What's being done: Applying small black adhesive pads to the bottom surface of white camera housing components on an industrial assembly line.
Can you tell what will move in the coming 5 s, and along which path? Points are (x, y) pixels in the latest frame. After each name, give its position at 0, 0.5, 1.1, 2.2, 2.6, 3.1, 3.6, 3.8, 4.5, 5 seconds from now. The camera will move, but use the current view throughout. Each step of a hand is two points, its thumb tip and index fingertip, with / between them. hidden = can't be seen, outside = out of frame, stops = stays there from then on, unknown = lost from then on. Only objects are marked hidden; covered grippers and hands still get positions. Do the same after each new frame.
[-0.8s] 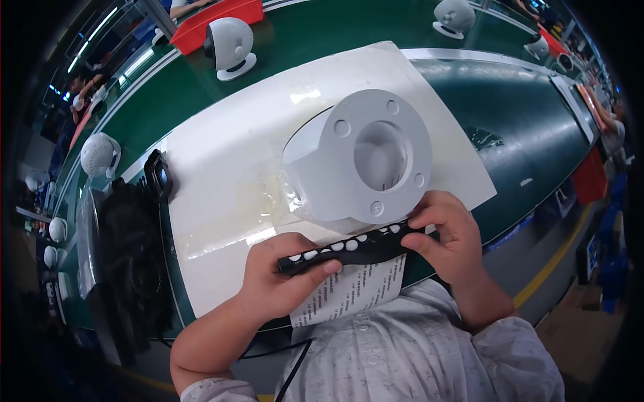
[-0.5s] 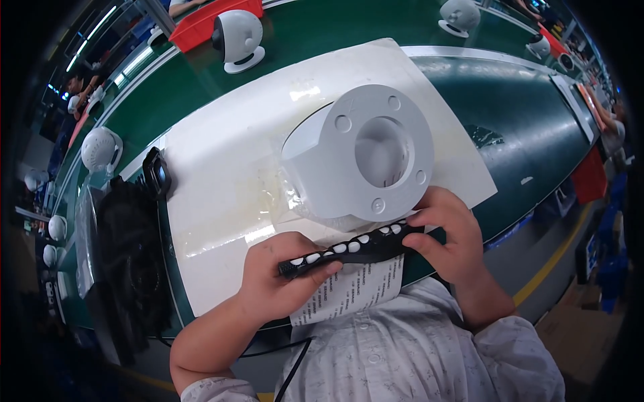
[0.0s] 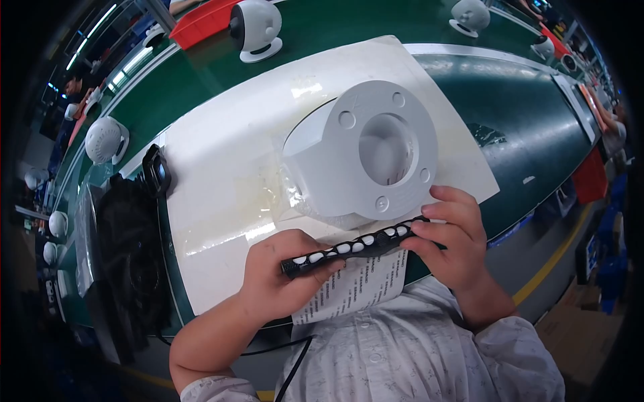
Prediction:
white camera housing: (360, 151) (360, 151) (360, 151) (359, 159) (355, 152) (349, 162) (348, 157) (349, 154) (352, 150) (355, 152)
black perforated adhesive pad strip: (354, 247) (352, 261) (360, 251) (357, 250) (363, 246) (362, 247) (359, 246) (356, 249) (351, 248) (352, 251)
small black adhesive pad: hidden (398, 224) (452, 225) (429, 19) (381, 87) (356, 43) (353, 125) stops
small black adhesive pad: hidden hidden (406, 229) (398, 60) (396, 74) (394, 97) stops
small black adhesive pad: hidden hidden hidden (395, 103) (444, 128) (354, 122) (395, 167) (384, 202) (378, 201) (378, 206)
left hand: (334, 266)/(319, 263) (334, 275)/(341, 257) (343, 272)/(326, 269) (334, 265)/(331, 251) (335, 262)/(336, 247) (339, 261)/(335, 245) (339, 262)/(333, 248) (338, 264)/(332, 247) (341, 262)/(335, 246) (342, 264)/(335, 252)
right hand: (407, 238)/(417, 229) (395, 258)/(398, 226) (397, 265)/(423, 219) (408, 110)/(428, 12) (416, 128)/(412, 80) (376, 121)/(351, 46) (407, 169)/(400, 147) (395, 203)/(391, 195) (398, 243)/(391, 192) (398, 250)/(387, 198)

